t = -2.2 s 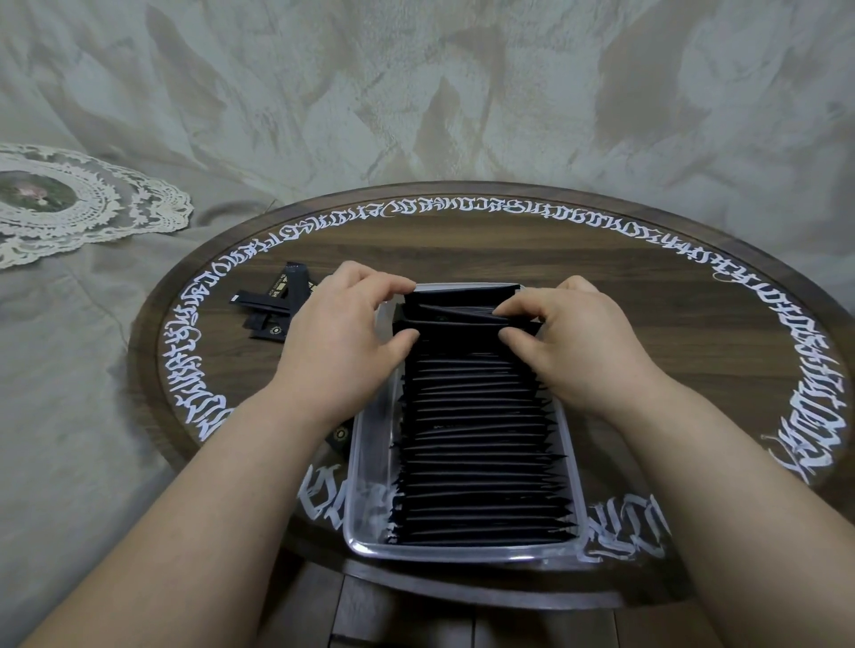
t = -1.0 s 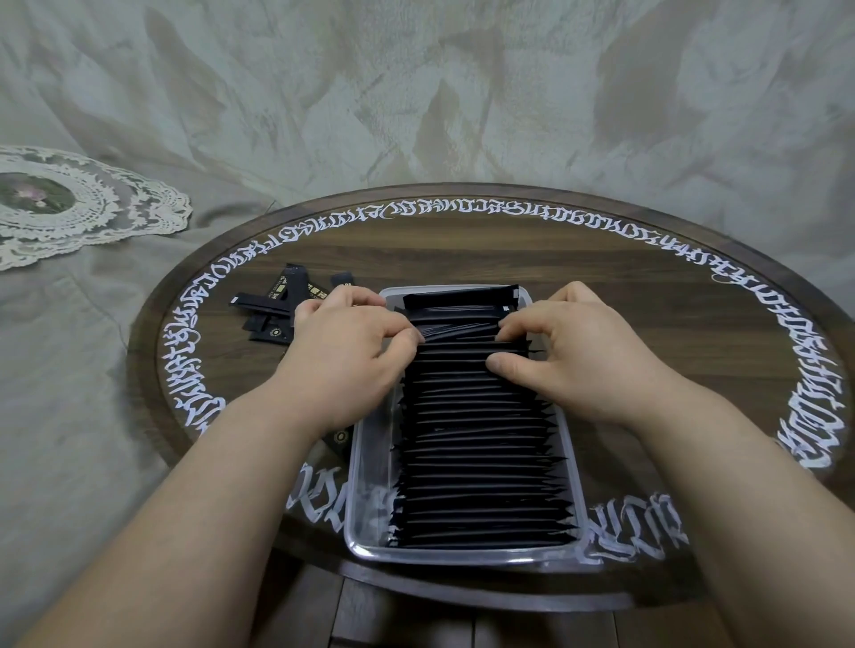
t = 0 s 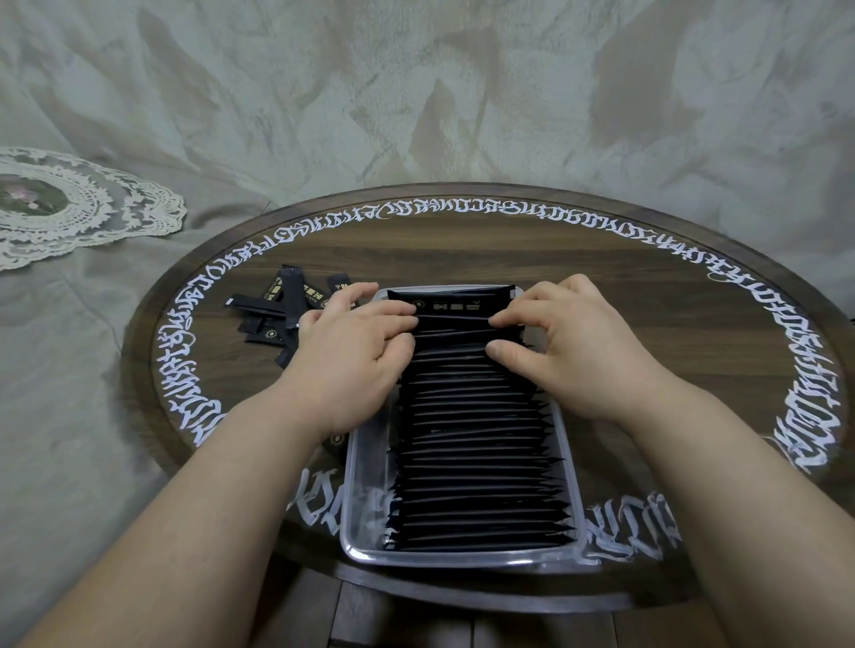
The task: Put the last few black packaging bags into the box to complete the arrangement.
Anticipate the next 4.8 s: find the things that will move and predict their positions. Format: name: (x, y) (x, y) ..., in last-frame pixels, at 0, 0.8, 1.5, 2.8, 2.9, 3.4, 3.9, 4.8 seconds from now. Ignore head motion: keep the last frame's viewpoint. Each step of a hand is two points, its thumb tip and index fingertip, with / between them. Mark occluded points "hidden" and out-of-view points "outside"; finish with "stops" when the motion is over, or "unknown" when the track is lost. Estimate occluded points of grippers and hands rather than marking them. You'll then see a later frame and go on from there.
left hand: (408, 327)/(426, 316) (413, 327)/(434, 315) (408, 323)/(419, 301) (405, 301)/(412, 289) (406, 301)/(413, 287) (409, 303)/(414, 291) (418, 304)/(423, 297) (415, 310)/(431, 299)
right hand: (484, 341)/(481, 313) (496, 313)/(496, 303) (489, 320)/(482, 327) (499, 315)/(486, 292) (499, 315)/(487, 290) (496, 316)/(486, 274) (489, 293)/(477, 238) (487, 316)/(473, 313)

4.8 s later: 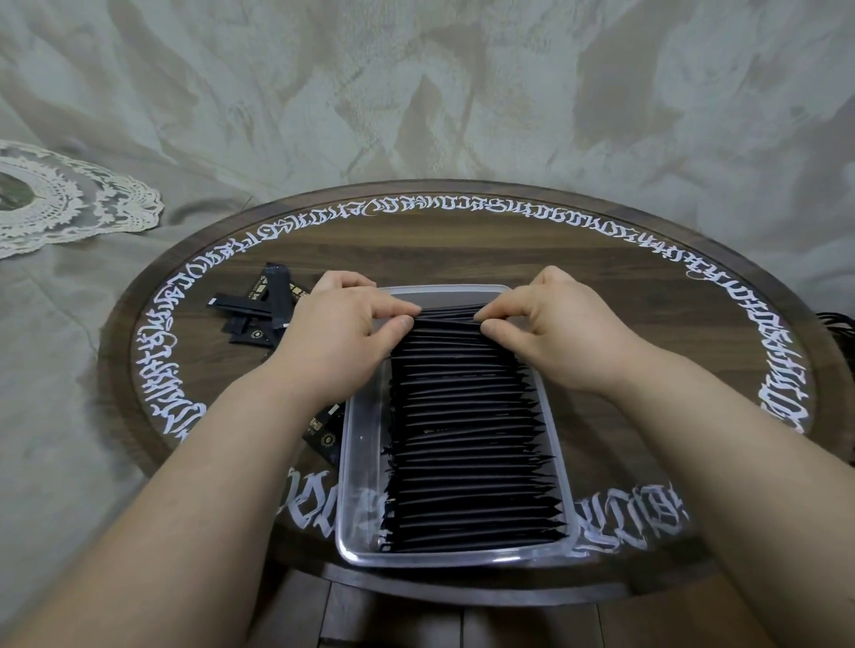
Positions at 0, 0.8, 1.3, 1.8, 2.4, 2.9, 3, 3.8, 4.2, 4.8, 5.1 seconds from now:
first bundle of black sachets: hidden hidden hidden hidden hidden (290, 462) (290, 462) (290, 462) (232, 395) (260, 390) (252, 454)
second bundle of black sachets: (256, 309) (256, 309) (256, 309) (256, 309) (256, 309) (256, 309) (256, 309) (256, 309) (243, 329) (271, 341) (261, 391)
black sachet with gold print: hidden (332, 295) (332, 295) (332, 295) (332, 295) (332, 295) (332, 295) (332, 295) (332, 295) (302, 307) (286, 346)
left hand: (405, 310)/(421, 299) (377, 334)/(414, 297) (369, 345)/(412, 298) (432, 374)/(420, 302) (414, 380)/(384, 300) (433, 417)/(399, 340) (450, 401)/(410, 330) (324, 415)/(296, 335) (257, 373)/(252, 316) (282, 328)/(282, 301) (278, 387)/(258, 350)
right hand: (478, 316)/(463, 313) (478, 340)/(470, 303) (485, 336)/(473, 302) (472, 371)/(469, 302) (481, 402)/(487, 298) (488, 464)/(515, 347) (494, 451)/(524, 340) (315, 462)/(321, 339) (264, 406)/(306, 322) (275, 372)/(299, 317) (268, 439)/(303, 351)

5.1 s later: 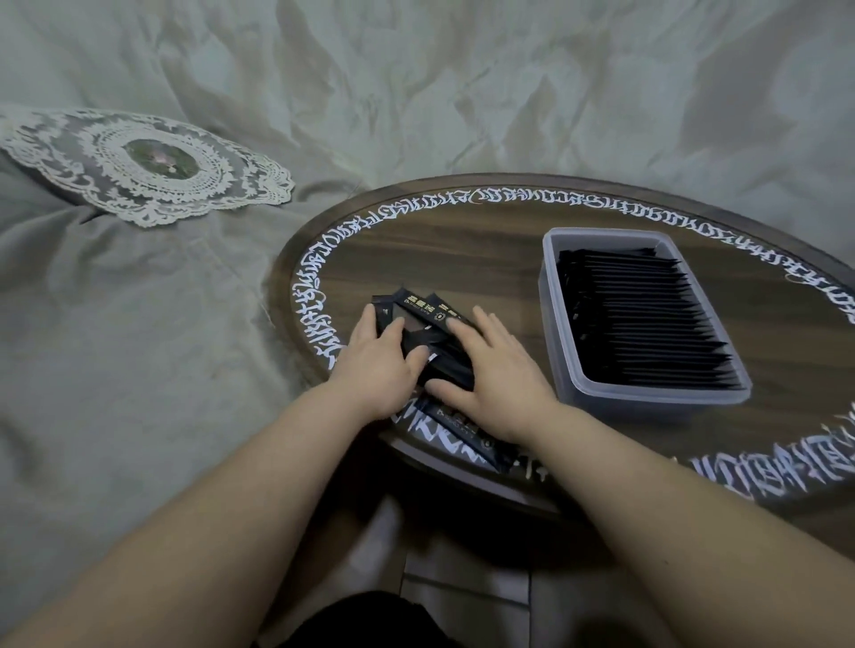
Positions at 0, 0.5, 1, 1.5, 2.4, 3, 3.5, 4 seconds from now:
first bundle of black sachets: (445, 381) (474, 421) (489, 420) (495, 423) (503, 421) (498, 423) (499, 425) (492, 428)
second bundle of black sachets: (425, 339) (453, 356) stops
left hand: (423, 342)/(398, 311) (434, 416)/(440, 350) (452, 424)/(457, 363) (455, 419)/(474, 370) (468, 424)/(461, 358) (470, 432)/(460, 375) (468, 428)/(461, 363) (465, 428)/(466, 373)
right hand: (425, 380)/(447, 313) (479, 442)/(504, 366) (478, 424)/(498, 371) (517, 420)/(503, 381) (525, 415)/(510, 360) (490, 433)/(501, 383) (493, 440)/(492, 393) (481, 441)/(492, 402)

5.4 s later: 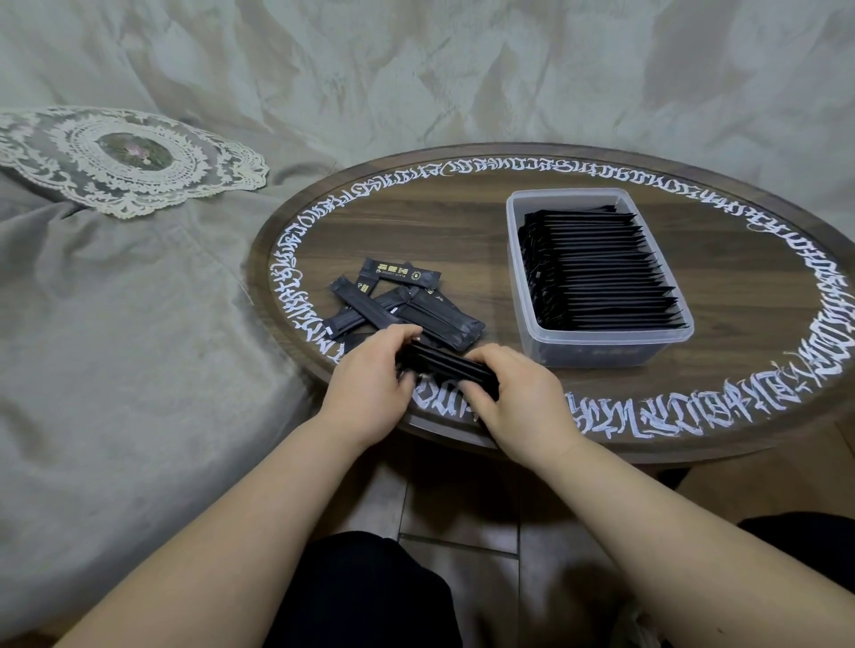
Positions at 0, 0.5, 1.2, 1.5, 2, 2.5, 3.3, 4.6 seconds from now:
first bundle of black sachets: (446, 365) (465, 344) (446, 367) (449, 368) (449, 368) (515, 263) (577, 200) (587, 195)
left hand: (407, 370)/(420, 325) (398, 371)/(421, 326) (421, 374)/(427, 335) (420, 374)/(428, 334) (416, 375)/(437, 338) (467, 264)/(496, 235) (536, 198)/(553, 183) (580, 230)/(559, 193)
right hand: (462, 380)/(462, 361) (480, 366)/(474, 334) (473, 391)/(456, 343) (489, 386)/(462, 344) (480, 374)/(456, 337) (554, 286)/(540, 244) (612, 201)/(591, 185) (616, 202)/(593, 195)

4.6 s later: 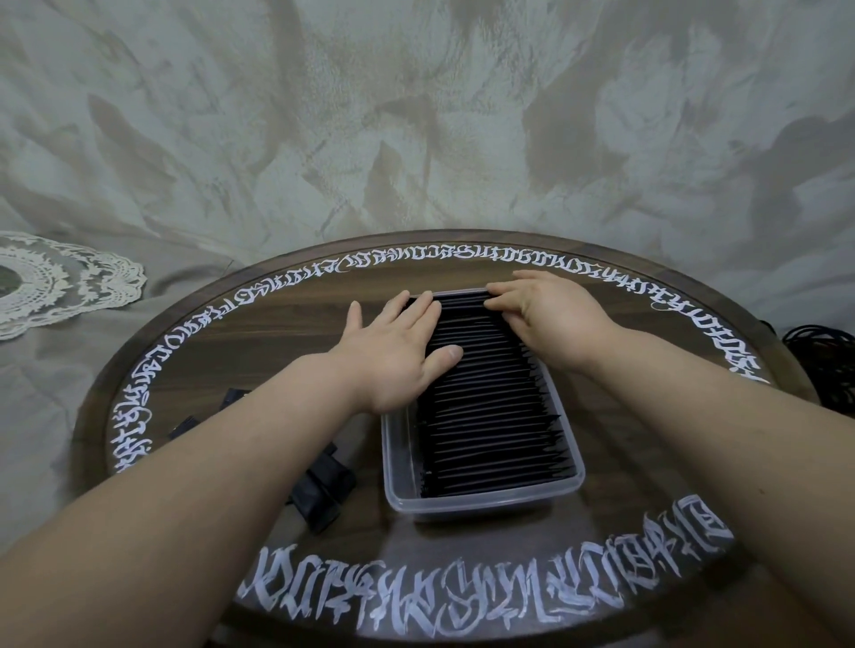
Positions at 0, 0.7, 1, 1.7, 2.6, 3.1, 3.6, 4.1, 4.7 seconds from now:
first bundle of black sachets: (462, 302) (452, 305) (448, 307) (441, 311) (455, 302) stops
second bundle of black sachets: (318, 484) (318, 484) (318, 484) (318, 484) (318, 484) (318, 484) (263, 453) (271, 454) (241, 494)
left hand: (455, 345)/(438, 298) (401, 317)/(402, 317) (407, 318)/(406, 321) (417, 317)/(411, 323) (415, 335)/(406, 297) (345, 359)/(340, 304) (248, 504)/(219, 409) (238, 484)/(235, 414) (210, 518)/(214, 449)
right hand: (497, 305)/(475, 296) (494, 304)/(490, 295) (475, 296)/(478, 300) (469, 312)/(456, 303) (471, 337)/(478, 285) (353, 385)/(362, 308) (271, 488)/(308, 436) (291, 438)/(294, 418) (248, 503)/(252, 464)

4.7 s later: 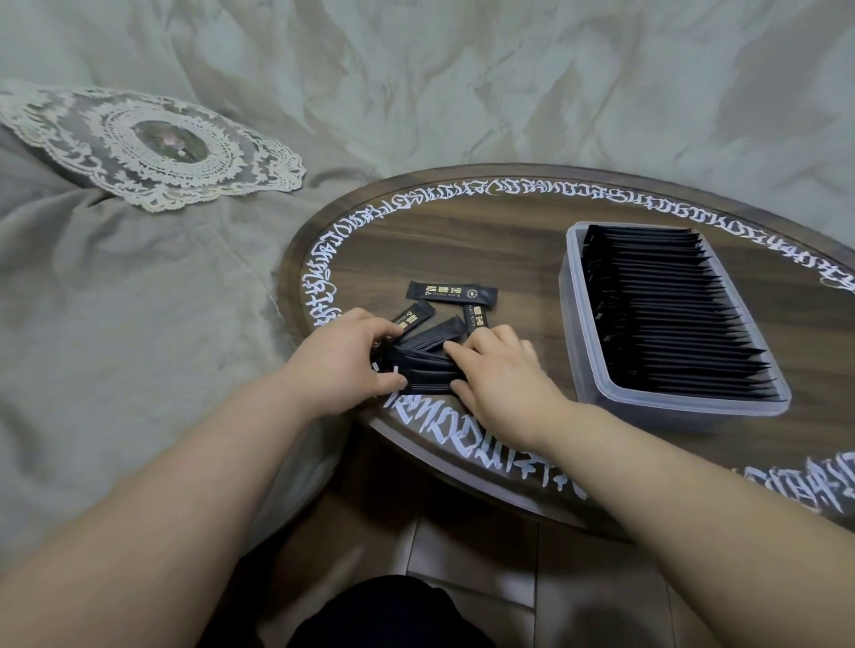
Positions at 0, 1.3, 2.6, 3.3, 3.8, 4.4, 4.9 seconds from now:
second bundle of black sachets: (422, 369) (451, 385) (453, 371) (799, 297) (770, 329) (757, 339) (767, 345)
left hand: (407, 380)/(404, 326) (433, 400)/(452, 369) (426, 376)/(445, 348) (660, 342)/(664, 326) (665, 378)/(665, 357) (674, 378)/(661, 338) (668, 362)/(656, 337)
right hand: (446, 373)/(442, 344) (468, 389)/(464, 339) (478, 389)/(472, 333) (825, 318)/(814, 274) (792, 347)/(774, 302) (782, 355)/(765, 307) (790, 361)/(771, 312)

